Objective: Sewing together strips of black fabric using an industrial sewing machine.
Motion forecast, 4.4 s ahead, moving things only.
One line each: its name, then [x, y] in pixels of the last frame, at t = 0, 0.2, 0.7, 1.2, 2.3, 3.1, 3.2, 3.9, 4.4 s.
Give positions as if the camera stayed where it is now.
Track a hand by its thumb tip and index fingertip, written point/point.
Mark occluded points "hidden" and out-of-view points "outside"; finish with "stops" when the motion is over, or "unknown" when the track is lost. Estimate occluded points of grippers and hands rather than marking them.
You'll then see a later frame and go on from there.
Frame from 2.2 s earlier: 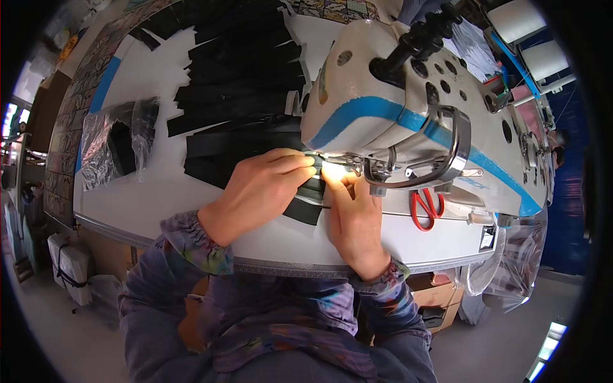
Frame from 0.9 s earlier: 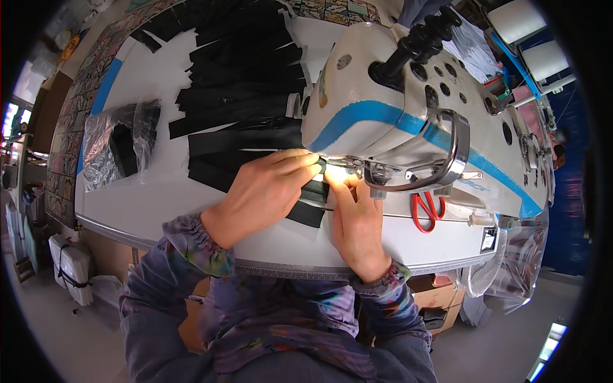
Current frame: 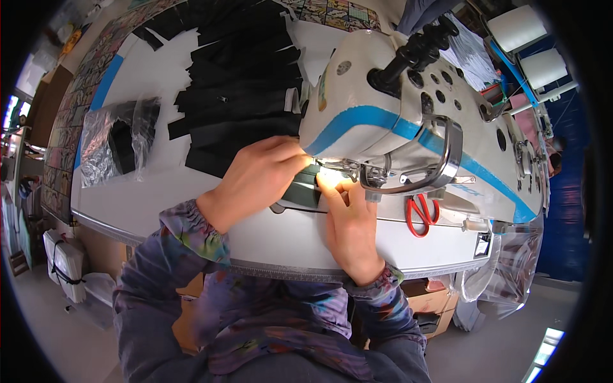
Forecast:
chain of sewn black strips: [241, 72] [241, 72] [241, 72] [241, 72] [241, 72] [241, 72] [241, 72] [241, 72] [228, 59]
black zipper strip: [225, 158] [241, 157] [243, 158] [243, 156] [244, 142] [244, 142] [244, 142] hidden hidden
black zipper strip: [295, 198] [295, 198] [295, 198] [295, 198] [231, 169] [232, 159] [232, 159] [221, 157] [261, 140]
left hand: [290, 169]/[298, 163] [293, 185]/[306, 176] [293, 185]/[309, 174] [293, 182]/[308, 171] [288, 187]/[306, 177] [294, 183]/[309, 170] [294, 183]/[308, 169] [291, 162]/[297, 157] [287, 110]/[298, 101]
right hand: [338, 210]/[321, 177] [338, 208]/[319, 174] [338, 206]/[322, 175] [338, 210]/[321, 177] [335, 205]/[317, 172] [339, 203]/[322, 173] [339, 203]/[321, 173] [341, 202]/[323, 174] [355, 208]/[339, 184]

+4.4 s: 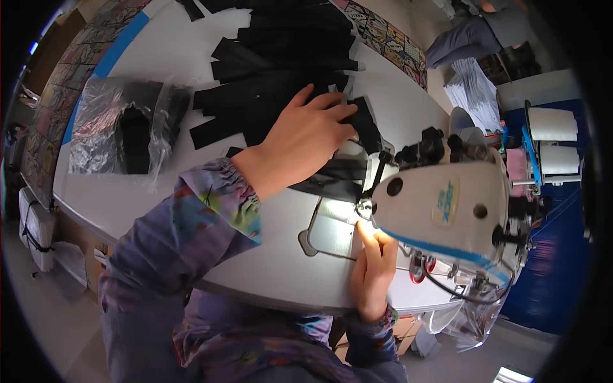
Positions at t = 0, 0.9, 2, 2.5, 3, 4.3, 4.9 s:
clear plastic bag of black strips: [128, 127] [128, 127] [128, 127] [128, 127] [119, 125] [129, 124] [100, 122]
chain of sewn black strips: [283, 62] [288, 61] [283, 52] [281, 45] stops
black zipper strip: [321, 187] [321, 187] [313, 198] hidden hidden hidden hidden
left hand: [328, 140]/[341, 134] [332, 135]/[332, 135] [292, 186]/[309, 169] [202, 223]/[213, 213] [137, 191]/[135, 177] [116, 109]/[116, 109] [169, 158]/[165, 140]
right hand: [369, 250]/[361, 227] [363, 265]/[365, 245] [337, 254]/[335, 237] [285, 190]/[281, 165] [154, 159]/[149, 134] [177, 89]/[183, 84] [166, 105]/[179, 81]

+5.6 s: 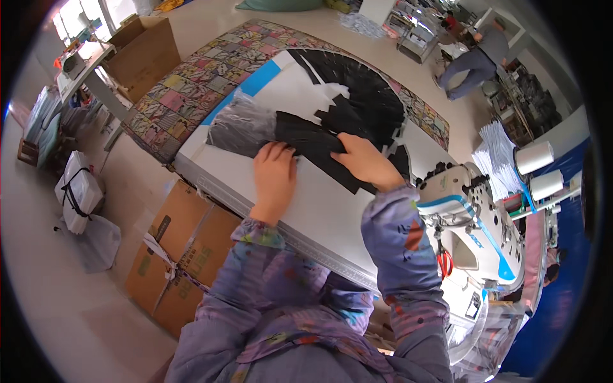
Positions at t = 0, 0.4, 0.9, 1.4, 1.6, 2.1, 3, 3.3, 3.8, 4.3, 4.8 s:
clear plastic bag of black strips: [245, 126] [261, 134] stops
bundle of black strips: [324, 150] [343, 199] [370, 229] [390, 238] stops
black zipper strip: hidden hidden [388, 235] [403, 217] [380, 188] [389, 194] [390, 194] [391, 193] [391, 191] [389, 190] [397, 188]
black zipper strip: hidden hidden hidden hidden hidden hidden hidden hidden hidden [376, 243] [348, 201]
left hand: [293, 161]/[290, 152] [344, 211]/[354, 208] [357, 241]/[359, 234] [366, 211]/[389, 202] [376, 207]/[393, 201] [376, 225]/[389, 228] [378, 227]/[390, 222] [378, 226]/[392, 221] [379, 222]/[391, 217] [380, 215]/[388, 210] [375, 231]/[388, 230]
right hand: [329, 154]/[340, 147] [352, 220]/[352, 211] [386, 249]/[407, 222] [387, 239]/[389, 223] [371, 249]/[376, 230] [390, 246]/[393, 229] [393, 244]/[394, 227] [394, 244]/[395, 226] [395, 244]/[396, 226] [401, 259]/[396, 250] [397, 251]/[393, 227]

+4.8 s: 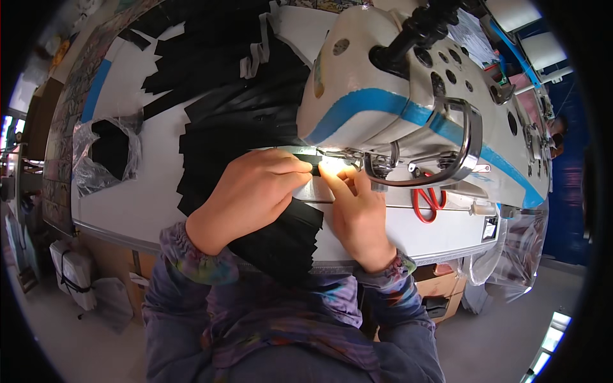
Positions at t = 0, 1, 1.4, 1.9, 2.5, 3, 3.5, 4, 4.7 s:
black zipper strip: [222, 169] [231, 157] [233, 155] [232, 151] [239, 136] [239, 136] [239, 136] [239, 136] hidden
black zipper strip: hidden hidden hidden [306, 198] [295, 189] [228, 159] [229, 159] [231, 157] [230, 149]
left hand: [290, 188]/[308, 180] [288, 183]/[312, 163] [288, 180]/[314, 159] [288, 172]/[305, 153] [300, 175]/[302, 172] [287, 177]/[305, 165] [286, 177]/[303, 163] [292, 177]/[309, 164] [288, 170]/[305, 157]
right hand: [346, 196]/[322, 167] [344, 194]/[324, 163] [344, 196]/[323, 165] [342, 193]/[322, 166] [356, 189]/[344, 176] [340, 195]/[315, 160] [340, 195]/[314, 159] [342, 196]/[318, 159] [344, 196]/[319, 160]

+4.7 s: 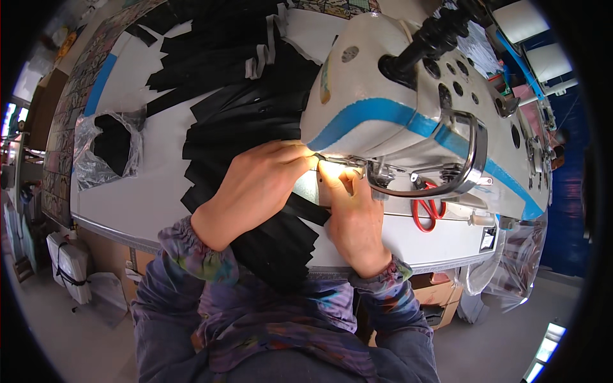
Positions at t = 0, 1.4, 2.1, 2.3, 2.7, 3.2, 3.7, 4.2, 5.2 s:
black zipper strip: [233, 150] [243, 137] hidden hidden hidden hidden hidden hidden hidden
black zipper strip: hidden [230, 165] [232, 159] [232, 155] [230, 149] [242, 140] hidden hidden hidden
black zipper strip: [305, 209] [305, 209] [305, 209] [305, 209] [305, 209] [226, 164] [228, 165] [228, 158] [228, 154]
left hand: [290, 174]/[307, 161] [295, 176]/[300, 169] [289, 176]/[310, 166] [294, 174]/[308, 163] [293, 165]/[301, 154] [294, 177]/[304, 170] [295, 175]/[311, 167] [294, 168]/[313, 158] [305, 188]/[298, 181]
right hand: [345, 202]/[321, 165] [341, 196]/[321, 165] [343, 197]/[324, 162] [343, 197]/[324, 166] [347, 208]/[331, 182] [340, 197]/[321, 169] [342, 195]/[323, 164] [342, 197]/[322, 165] [355, 212]/[337, 200]

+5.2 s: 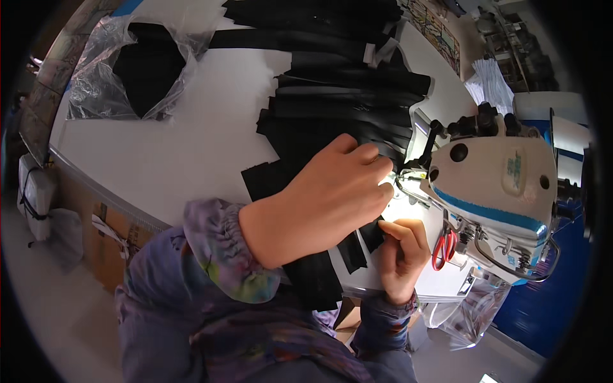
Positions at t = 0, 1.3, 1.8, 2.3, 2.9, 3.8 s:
black zipper strip: [316, 144] [325, 117] hidden hidden hidden hidden
black zipper strip: hidden [369, 197] [300, 148] [304, 143] [307, 137] [307, 132]
left hand: [365, 205]/[364, 196] [366, 184]/[364, 180] [370, 179]/[374, 173] [358, 193]/[370, 188] [357, 190]/[373, 184] [355, 177]/[369, 173]
right hand: [391, 238]/[382, 223] [389, 226]/[390, 210] [378, 224]/[380, 197] [381, 220]/[385, 186] [380, 220]/[383, 189] [379, 226]/[381, 196]

